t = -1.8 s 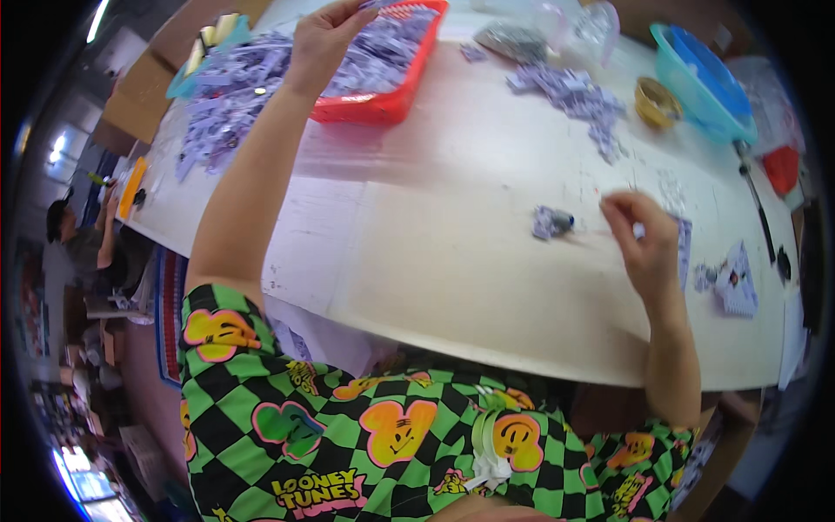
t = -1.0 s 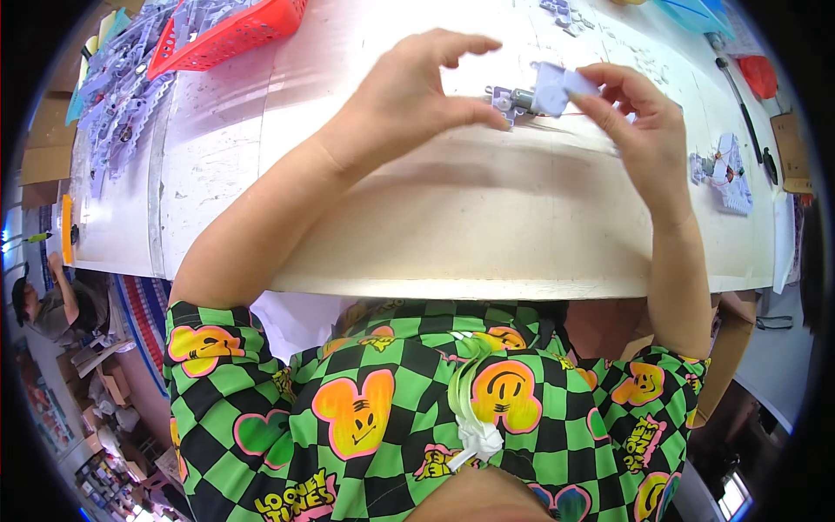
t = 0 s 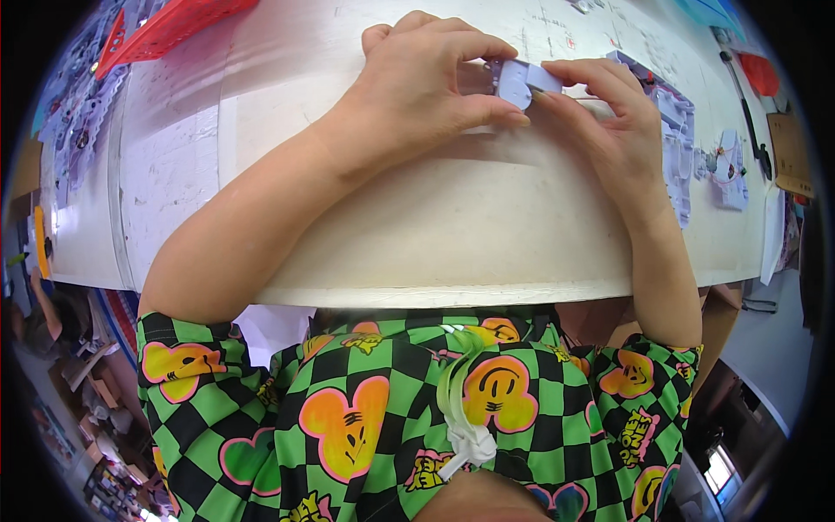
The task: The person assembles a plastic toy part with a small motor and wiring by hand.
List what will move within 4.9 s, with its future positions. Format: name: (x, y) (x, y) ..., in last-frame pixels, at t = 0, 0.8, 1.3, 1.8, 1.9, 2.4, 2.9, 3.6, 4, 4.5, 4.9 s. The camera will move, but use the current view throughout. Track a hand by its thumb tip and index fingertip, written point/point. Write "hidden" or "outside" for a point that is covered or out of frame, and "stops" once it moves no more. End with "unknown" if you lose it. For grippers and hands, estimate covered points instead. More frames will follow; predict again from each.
small lavender plastic gearbox cover: (523, 81) (511, 85) (519, 78) (524, 84) (517, 86) (519, 83) (548, 73) (543, 127) (544, 137) (539, 136) (542, 154)
lavender gearbox housing with motor: (509, 84) (507, 96) (518, 93) (519, 99) (514, 101) (512, 98) (548, 100) (545, 152) (552, 164) (544, 156) (544, 174)
left hand: (505, 119)/(502, 57) (480, 114)/(500, 53) (470, 108)/(512, 77) (479, 113)/(512, 86) (474, 118)/(509, 92) (469, 117)/(523, 75) (521, 123)/(538, 57) (516, 181)/(545, 102) (516, 188)/(547, 117) (500, 181)/(538, 107) (501, 190)/(543, 124)
right hand: (550, 98)/(552, 70) (549, 101)/(544, 76) (543, 112)/(533, 64) (553, 108)/(547, 74) (544, 113)/(539, 84) (547, 112)/(544, 75) (583, 119)/(566, 100) (561, 177)/(568, 122) (566, 193)/(571, 147) (561, 191)/(577, 130) (557, 197)/(576, 141)

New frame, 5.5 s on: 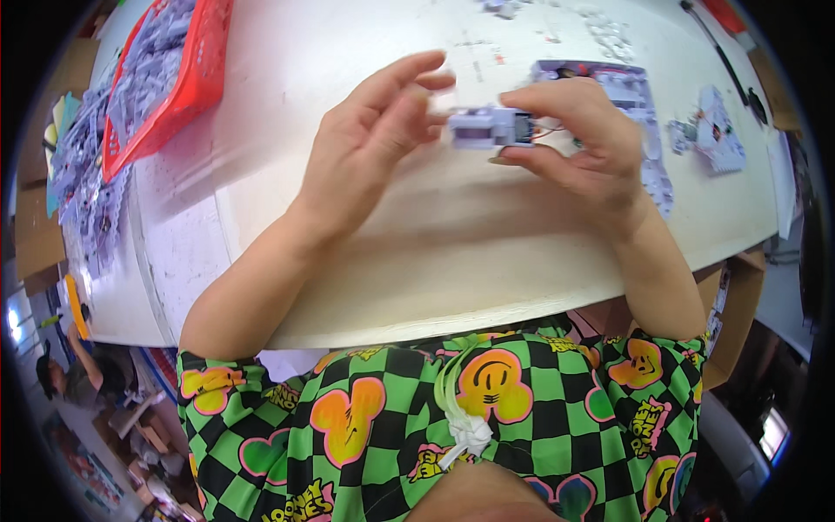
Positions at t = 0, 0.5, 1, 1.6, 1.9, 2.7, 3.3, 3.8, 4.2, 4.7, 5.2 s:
small lavender plastic gearbox cover: (483, 119) (470, 115) (515, 61) (560, 78) (559, 76) (495, 73) (170, 163) (136, 224) (124, 246) hidden hidden
lavender gearbox housing with motor: (492, 132) (478, 130) (522, 73) (562, 84) (563, 84) (503, 77) (175, 163) (141, 223) (128, 245) hidden hidden
triangular lavender toothed toy shell: (624, 102) (624, 102) (624, 102) (577, 109) (579, 109) (486, 101) (181, 174) (152, 227) (137, 244) (127, 228) hidden
left hand: (428, 93)/(431, 58) (465, 170)/(474, 93) (500, 95)/(523, 51) (497, 74)/(545, 52) (548, 103)/(561, 59) (311, 110)/(302, 72) (163, 246)/(183, 221) (144, 257)/(144, 248) (125, 271)/(125, 266) (105, 251)/(113, 250) (91, 210)/(83, 204)
right hand: (506, 154)/(511, 104) (500, 155)/(504, 104) (629, 159)/(660, 111) (613, 144)/(618, 132) (612, 133)/(613, 127) (583, 103)/(582, 106) (222, 136)/(229, 135) (177, 215)/(181, 195) (238, 250)/(218, 237) (228, 256)/(212, 254) (219, 247)/(212, 245)

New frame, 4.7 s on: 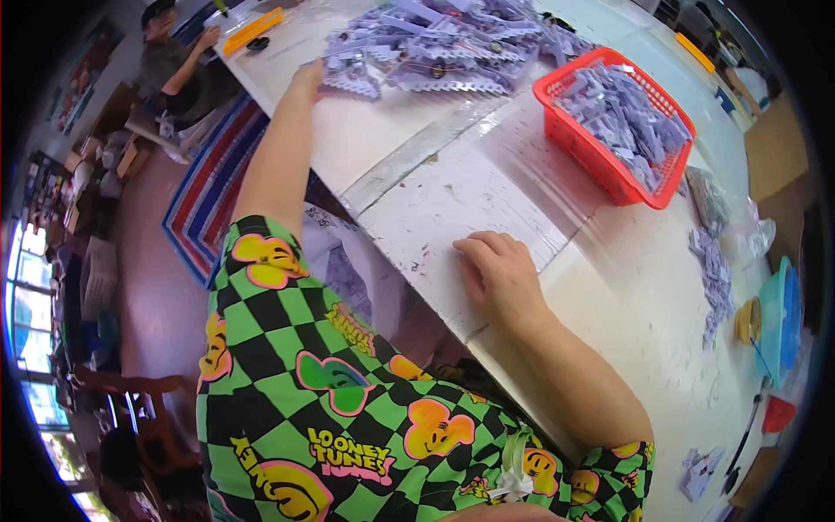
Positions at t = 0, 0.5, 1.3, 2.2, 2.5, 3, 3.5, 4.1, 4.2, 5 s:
triangular lavender toothed toy shell: hidden hidden hidden outside outside outside outside outside outside (682, 397)
small round black wired speaker: hidden hidden hidden hidden hidden hidden hidden (685, 506) (686, 480) (657, 398)
left hand: (318, 64)/(320, 72) (351, 25)/(350, 11) (691, 340)/(693, 351) (609, 434)/(615, 451) (603, 429)/(609, 446) (611, 448)/(614, 458) (619, 446)/(618, 457) (648, 459)/(663, 457) (670, 450)/(675, 442) (674, 398)/(667, 398)
right hand: (468, 267)/(461, 249) (458, 242)/(452, 230) outside outside outside outside outside outside outside/(693, 514) (713, 377)/(712, 358)

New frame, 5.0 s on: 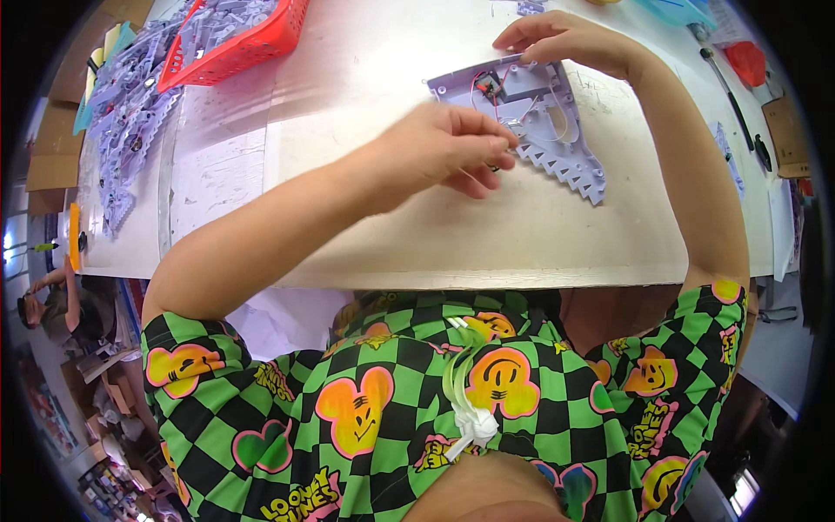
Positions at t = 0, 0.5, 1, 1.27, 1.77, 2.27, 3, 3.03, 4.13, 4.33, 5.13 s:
triangular lavender toothed toy shell: (535, 117) (514, 101) (514, 110) (514, 123) (518, 120) (519, 122) (518, 124) (518, 124) (515, 113) (516, 113) (526, 106)
small round black wired speaker: (496, 163) (513, 140) (526, 121) (533, 112) (534, 112) (543, 106) (536, 119) (536, 119) (514, 122) (513, 121) (520, 117)
left hand: (506, 138)/(511, 145) (474, 93)/(484, 76) (472, 116)/(473, 98) (471, 124)/(463, 110) (483, 124)/(475, 114) (486, 132)/(477, 120) (488, 136)/(477, 124) (488, 136)/(477, 124) (487, 140)/(476, 129) (488, 139)/(476, 128) (493, 131)/(486, 118)
right hand: (528, 63)/(505, 57) (513, 180)/(484, 163) (516, 163)/(494, 154) (546, 108)/(533, 100) (541, 101)/(531, 100) (551, 96)/(540, 95) (544, 106)/(538, 110) (544, 106)/(538, 110) (532, 141)/(524, 128) (532, 140)/(524, 127) (538, 135)/(533, 125)

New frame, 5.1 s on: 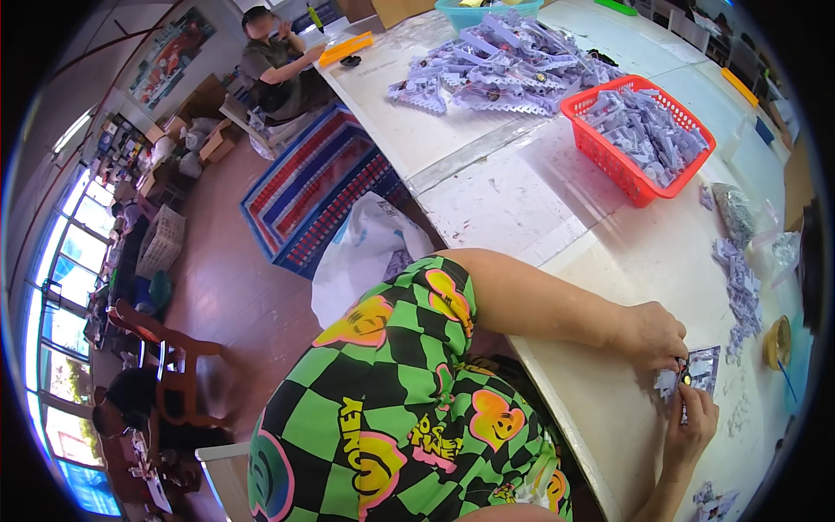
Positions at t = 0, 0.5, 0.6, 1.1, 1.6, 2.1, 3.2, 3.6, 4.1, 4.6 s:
triangular lavender toothed toy shell: (693, 376) (683, 374) (683, 369) (681, 366) (685, 364) (678, 364) (667, 362) (669, 381) (669, 381) (662, 374)
small metal motor with blue cap and wires: hidden hidden hidden hidden hidden (671, 345) (663, 351) (684, 348) (679, 327) (679, 302)
small round black wired speaker: (685, 378) (669, 377) (669, 374) (669, 369) (672, 364) (676, 359) (682, 364) (685, 366) (674, 363) (657, 349)
left hand: (667, 371)/(671, 361) (653, 364)/(664, 356) (654, 361)/(665, 353) (651, 359)/(662, 348) (658, 365)/(662, 355) (662, 312)/(678, 306) (650, 348)/(663, 342) (660, 343)/(683, 329) (673, 348)/(693, 327) (674, 316)/(691, 289)
right hand: (681, 397)/(685, 389) (662, 396)/(665, 391) (661, 393)/(665, 388) (664, 389)/(667, 385) (673, 386)/(676, 379) (709, 370)/(712, 362) (671, 365)/(674, 373) (695, 360)/(687, 361) (698, 353)/(693, 343) (689, 400)/(695, 388)

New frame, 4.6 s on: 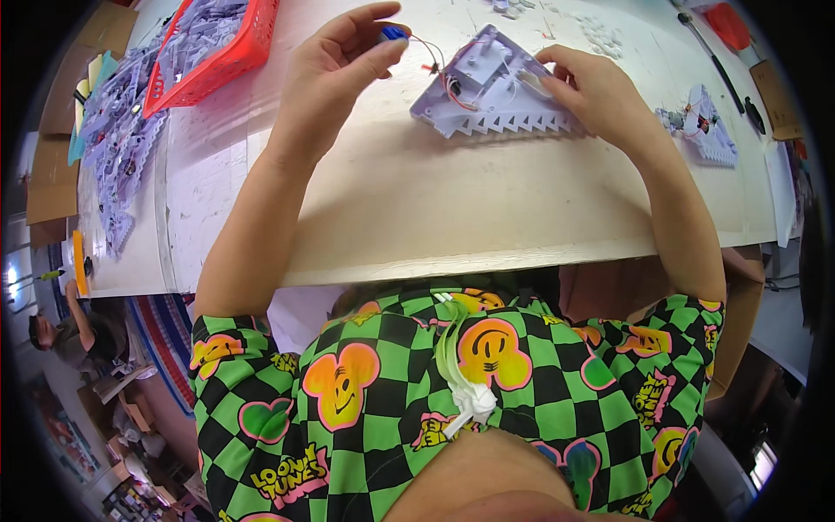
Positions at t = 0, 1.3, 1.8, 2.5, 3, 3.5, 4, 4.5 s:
triangular lavender toothed toy shell: (492, 95) (534, 122) stops
small metal motor with blue cap and wires: (391, 35) (460, 50) (466, 67) (463, 78) (470, 86) (471, 98) (477, 89) (506, 91)
left hand: (399, 50)/(392, 12) (454, 67)/(460, 38) (444, 51)/(462, 53) (435, 57)/(467, 60) (449, 69)/(480, 67) (469, 92)/(479, 88) (482, 82)/(487, 75) (504, 85)/(511, 77)
right hand: (549, 81)/(543, 65) (503, 36)/(490, 44) (500, 64)/(497, 53) (503, 63)/(500, 53) (514, 62)/(510, 50) (525, 97)/(525, 91) (535, 86)/(540, 84) (563, 84)/(565, 88)

